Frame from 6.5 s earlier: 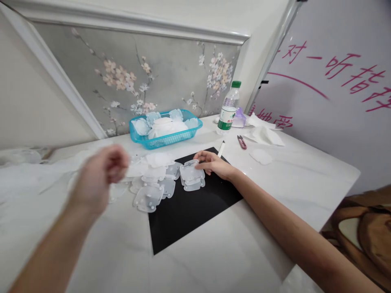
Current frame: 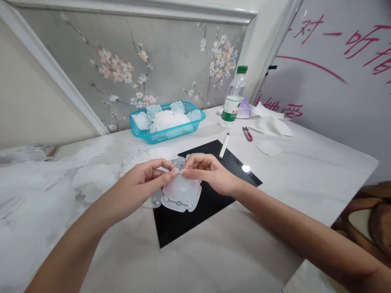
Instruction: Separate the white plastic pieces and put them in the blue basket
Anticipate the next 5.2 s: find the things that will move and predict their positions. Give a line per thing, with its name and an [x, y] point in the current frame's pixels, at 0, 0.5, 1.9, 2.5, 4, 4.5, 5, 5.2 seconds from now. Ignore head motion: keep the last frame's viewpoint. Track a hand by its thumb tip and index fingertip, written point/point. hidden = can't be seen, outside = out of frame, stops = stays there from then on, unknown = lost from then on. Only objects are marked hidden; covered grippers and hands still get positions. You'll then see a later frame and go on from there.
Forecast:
translucent white plastic piece: [181, 192] [184, 192] [197, 163] [197, 163] hidden hidden hidden hidden
translucent white plastic piece: [153, 199] [153, 199] hidden [159, 198] [199, 163] stops
translucent white plastic piece: hidden hidden hidden hidden [148, 181] [171, 168] [173, 169] [175, 171]
left hand: [178, 173]/[176, 178] [179, 171]/[175, 181] [169, 182]/[172, 179] [146, 182]/[143, 179] [182, 185]/[183, 172] [171, 175]/[165, 165] stops
right hand: [185, 175]/[187, 176] [188, 172]/[188, 174] [243, 132]/[243, 125] [176, 199]/[173, 202] [199, 150]/[199, 154] [198, 152]/[198, 155] [197, 156]/[196, 160] [196, 157]/[195, 160]

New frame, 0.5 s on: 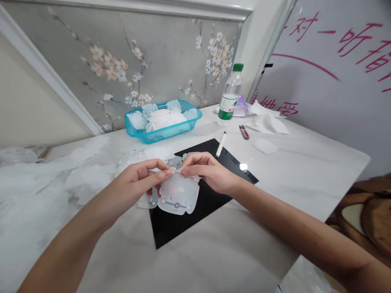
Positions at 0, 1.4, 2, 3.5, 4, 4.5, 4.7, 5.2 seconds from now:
translucent white plastic piece: [179, 193] [193, 162] [193, 162] hidden hidden hidden hidden hidden
translucent white plastic piece: [148, 199] hidden [154, 199] [196, 162] [193, 163] [193, 163] [193, 163] hidden
translucent white plastic piece: hidden hidden hidden [144, 181] [167, 168] [169, 169] [171, 172] [174, 176]
left hand: [173, 171]/[169, 181] [165, 182]/[168, 179] [142, 183]/[138, 180] [179, 185]/[180, 172] [166, 176]/[161, 165] [167, 176]/[157, 161] [167, 176]/[159, 163] [168, 176]/[165, 165]
right hand: [183, 172]/[183, 174] [239, 131]/[239, 124] [172, 199]/[169, 202] [195, 149]/[195, 154] [195, 151]/[194, 155] [193, 155]/[192, 159] [192, 156]/[191, 160] [188, 164]/[185, 168]

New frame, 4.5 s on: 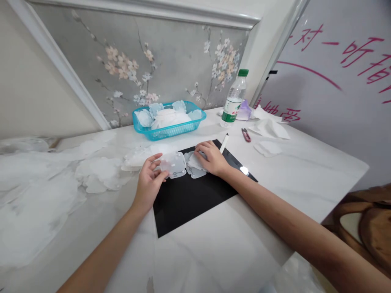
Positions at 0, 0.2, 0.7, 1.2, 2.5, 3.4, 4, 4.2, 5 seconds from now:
translucent white plastic piece: [173, 164] [174, 167] [177, 171] [178, 172] [181, 171] [175, 159] [175, 164] [175, 165] [194, 158]
left hand: [171, 170]/[162, 156] [171, 170]/[164, 158] [172, 170]/[170, 160] [172, 170]/[170, 161] [168, 169]/[169, 165] [174, 168]/[164, 160] [168, 171]/[169, 170] [168, 172]/[169, 170] [156, 167]/[158, 166]
right hand: [196, 153]/[195, 157] [195, 154]/[194, 157] [191, 160]/[188, 164] [194, 160]/[186, 162] [189, 161]/[188, 163] [185, 164]/[191, 159] [188, 162]/[190, 163] [187, 163]/[191, 164] [199, 158]/[205, 158]

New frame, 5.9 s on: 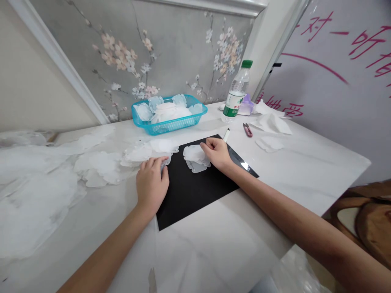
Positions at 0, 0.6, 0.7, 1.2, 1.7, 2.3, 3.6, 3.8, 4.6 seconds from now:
translucent white plastic piece: [164, 161] [169, 164] [173, 166] [176, 167] [172, 152] [173, 155] [196, 152] [195, 153] hidden
translucent white plastic piece: hidden hidden hidden [172, 178] [170, 177] [171, 179] [172, 177] [173, 179] [178, 162]
left hand: [165, 167]/[169, 159] [157, 160]/[162, 153] [161, 161]/[165, 155] [165, 161]/[166, 157] [162, 160]/[166, 163] [167, 160]/[167, 166] [166, 170]/[164, 162] [167, 168]/[164, 162] [155, 156]/[162, 161]
right hand: [203, 145]/[215, 149] [187, 156]/[194, 157] [184, 159]/[185, 156] [183, 154]/[187, 159] [184, 156]/[189, 152] [184, 153]/[187, 154] [206, 151]/[207, 150] [195, 149]/[199, 145] [182, 161]/[189, 159]

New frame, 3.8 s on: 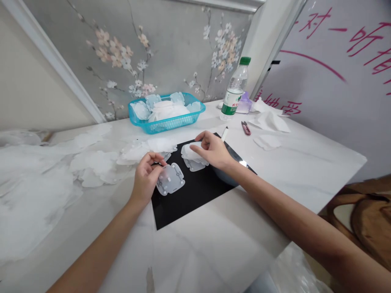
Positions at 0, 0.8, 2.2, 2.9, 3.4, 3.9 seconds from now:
stack of white plastic pieces: [194, 157] hidden [191, 155] [188, 166] [154, 109] [155, 111]
translucent white plastic piece: [170, 178] [175, 161] [190, 152] hidden hidden hidden
left hand: [164, 167]/[162, 161] [152, 155]/[159, 161] [166, 161]/[164, 161] [165, 162]/[164, 161] [159, 162]/[158, 161] [158, 164]/[157, 163]
right hand: [192, 148]/[196, 144] [180, 160]/[187, 158] [189, 152]/[197, 146] [193, 176]/[186, 163] [160, 117]/[160, 114] [182, 145]/[177, 135]

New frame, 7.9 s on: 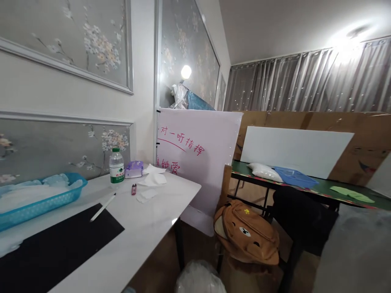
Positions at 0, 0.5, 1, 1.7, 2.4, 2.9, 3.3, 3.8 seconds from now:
translucent white plastic piece: hidden hidden hidden hidden hidden [27, 269] [39, 254] [39, 265]

